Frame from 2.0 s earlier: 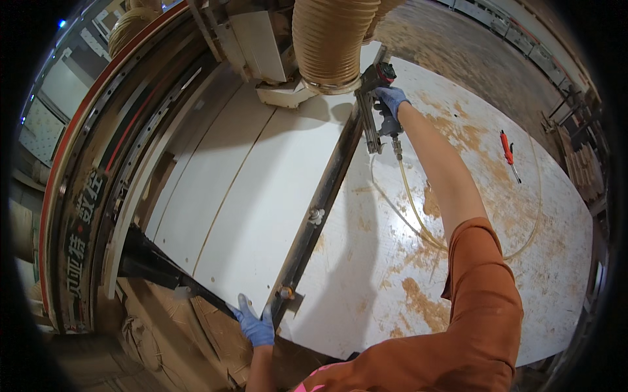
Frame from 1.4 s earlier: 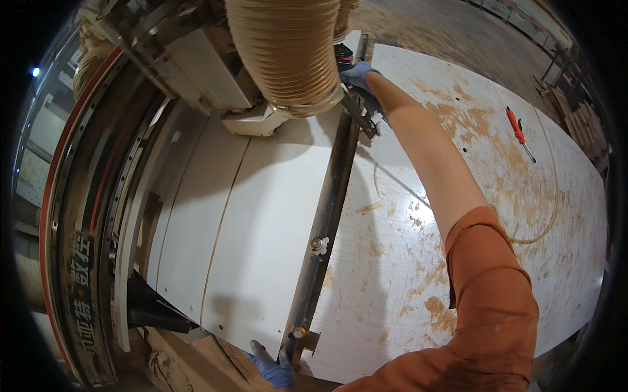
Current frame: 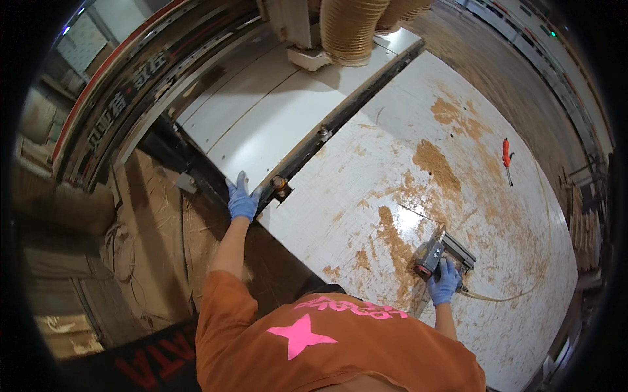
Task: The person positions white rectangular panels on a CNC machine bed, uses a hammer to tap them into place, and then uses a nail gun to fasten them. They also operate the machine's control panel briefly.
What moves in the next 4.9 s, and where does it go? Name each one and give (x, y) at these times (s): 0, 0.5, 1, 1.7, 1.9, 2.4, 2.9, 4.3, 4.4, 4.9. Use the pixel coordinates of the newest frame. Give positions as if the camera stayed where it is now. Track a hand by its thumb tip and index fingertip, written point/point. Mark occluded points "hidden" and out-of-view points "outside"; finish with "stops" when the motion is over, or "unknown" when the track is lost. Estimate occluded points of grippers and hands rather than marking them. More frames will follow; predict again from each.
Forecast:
right hand: (432, 275)/(441, 260) (380, 293)/(387, 279) stops

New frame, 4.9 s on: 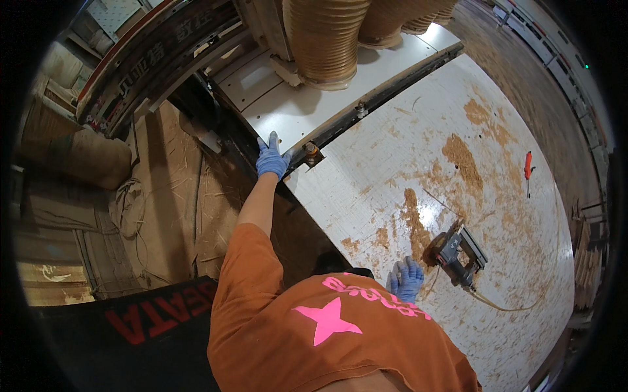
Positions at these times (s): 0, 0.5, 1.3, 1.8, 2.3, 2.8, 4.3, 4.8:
right hand: (392, 275)/(399, 264) (392, 276)/(399, 264) (394, 274)/(402, 264) (403, 269)/(409, 261) (408, 257)/(415, 247) (359, 162)/(370, 146) (306, 135)/(339, 115) (305, 134)/(338, 115)

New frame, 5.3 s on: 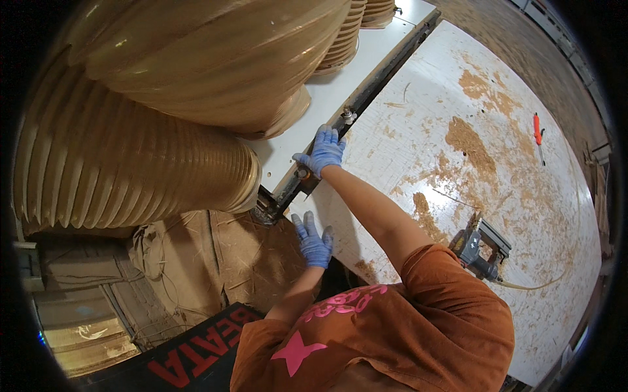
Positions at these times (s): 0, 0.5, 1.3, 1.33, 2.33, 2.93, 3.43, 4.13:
left hand: (331, 227)/(309, 213) (331, 226)/(308, 212) (355, 241)/(332, 230) (355, 242)/(332, 231) (305, 274)/(285, 271) (256, 231)/(245, 227) (255, 165)/(251, 165) (268, 145)/(260, 157)
right hand: (295, 157)/(325, 126) (296, 156)/(325, 125) (313, 140)/(330, 114) (315, 138)/(332, 112) (374, 157)/(370, 147) (392, 251)/(397, 236) (383, 270)/(389, 258) unknown

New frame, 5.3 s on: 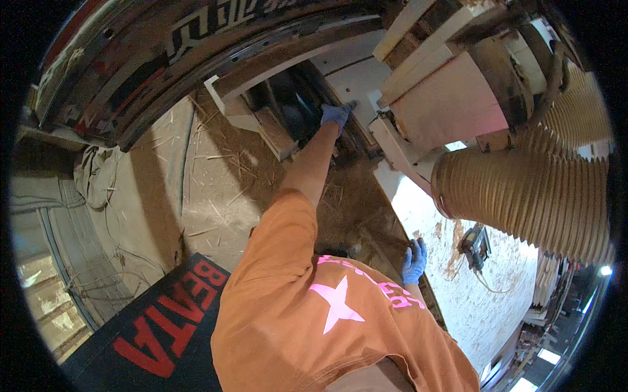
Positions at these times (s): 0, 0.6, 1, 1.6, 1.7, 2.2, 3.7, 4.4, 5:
left hand: (356, 101)/(326, 102) (351, 100)/(326, 101) (353, 101)/(320, 105) (350, 102)/(318, 105) (351, 101)/(321, 106) (348, 101)/(318, 104) (346, 103)/(321, 105) (343, 104)/(317, 101) (351, 110)/(321, 110)
right hand: (409, 248)/(414, 241) (406, 248)/(413, 240) (405, 249)/(412, 241) (404, 249)/(411, 241) (404, 249)/(411, 241) (403, 248)/(410, 240) (399, 249)/(410, 240) (404, 244)/(411, 238) (369, 175)/(387, 160)

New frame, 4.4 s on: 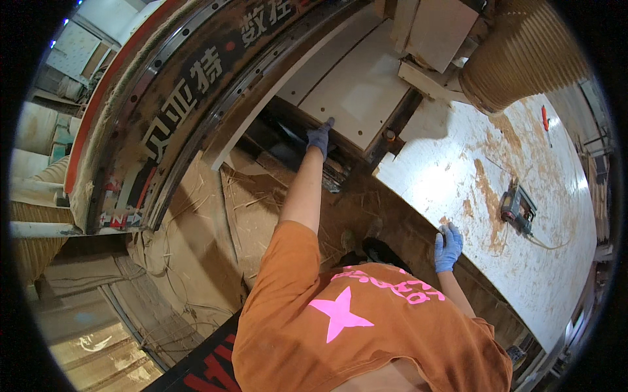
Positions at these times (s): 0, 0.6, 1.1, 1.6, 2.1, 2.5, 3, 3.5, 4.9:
left hand: (338, 118)/(316, 123) (345, 122)/(321, 130) (352, 124)/(326, 131) stops
right hand: (439, 236)/(445, 228) (380, 179)/(392, 158) (366, 166)/(380, 149) stops

